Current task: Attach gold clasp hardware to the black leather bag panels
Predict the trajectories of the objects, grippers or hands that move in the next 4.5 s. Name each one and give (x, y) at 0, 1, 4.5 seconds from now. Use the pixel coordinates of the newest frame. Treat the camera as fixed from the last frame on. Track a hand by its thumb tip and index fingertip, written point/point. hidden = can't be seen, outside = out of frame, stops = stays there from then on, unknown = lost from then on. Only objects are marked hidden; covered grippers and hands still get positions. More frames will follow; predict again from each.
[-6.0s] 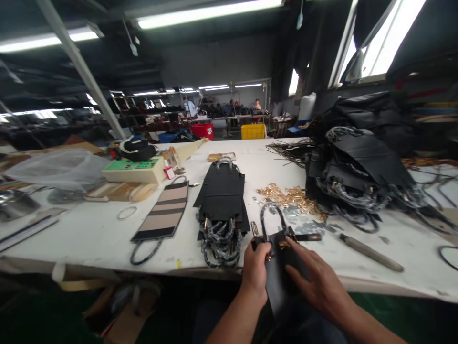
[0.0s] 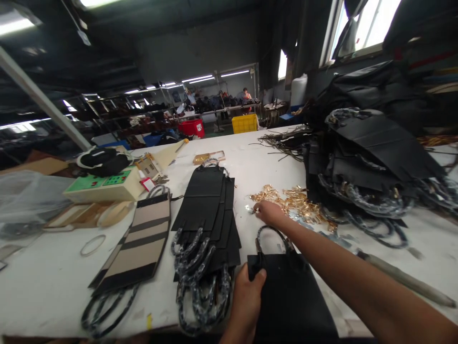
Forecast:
black leather bag panel with handle: (290, 298) (291, 315) (291, 308)
small gold clasp: (255, 208) (273, 276) (275, 293)
left hand: (266, 270)/(265, 264) (271, 280)/(269, 261) (279, 295)/(282, 287)
right hand: (259, 216)/(255, 212) (278, 274)/(272, 272) (274, 289)/(274, 289)

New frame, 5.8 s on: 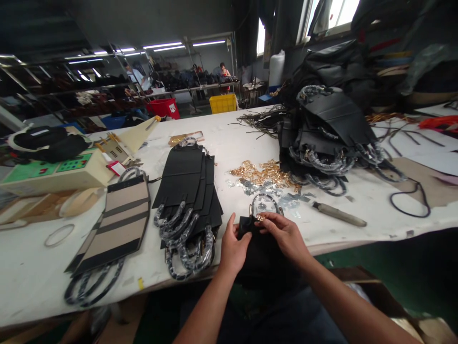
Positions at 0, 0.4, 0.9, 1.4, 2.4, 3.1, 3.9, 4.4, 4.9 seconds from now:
small gold clasp: (260, 219) (271, 231) (276, 225) (271, 229) hidden (267, 232) (267, 233) (270, 234) (268, 231)
left hand: (251, 232)/(239, 214) (259, 235)/(259, 227) (258, 233)/(259, 229) (256, 234)/(258, 228) (255, 234)/(259, 229) (255, 234)/(257, 229) stops
right hand: (263, 222)/(259, 218) (274, 233)/(268, 226) (278, 227)/(273, 221) (274, 231)/(267, 226) (273, 235)/(260, 231) (268, 234)/(265, 230) (266, 233)/(264, 233) (266, 232)/(265, 232) (267, 233)/(264, 229)

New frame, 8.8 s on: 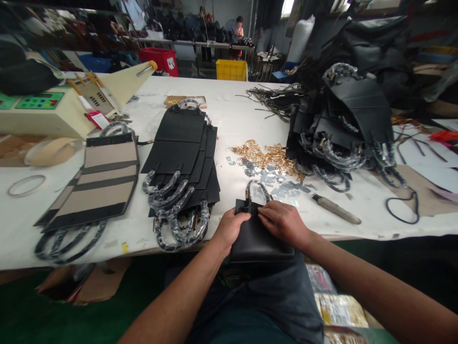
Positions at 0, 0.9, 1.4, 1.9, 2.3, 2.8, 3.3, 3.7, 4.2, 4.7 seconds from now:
small gold clasp: hidden hidden hidden hidden hidden hidden (260, 211) (259, 211) (251, 214) (246, 211)
left hand: (252, 215)/(252, 214) (251, 216)/(251, 215) (253, 217)/(252, 216) (253, 216)/(252, 216) (254, 217)/(253, 215) (254, 213)/(252, 214) (247, 212)/(236, 194) (248, 210)/(241, 209) (247, 209)/(237, 217) unknown
right hand: (261, 216)/(258, 214) (262, 215)/(257, 214) (262, 216)/(258, 214) (262, 217)/(256, 216) (261, 215)/(257, 216) (261, 216)/(257, 215) (284, 180)/(281, 177) (281, 167)/(279, 170) (255, 219)/(249, 213) (248, 216)/(247, 213)

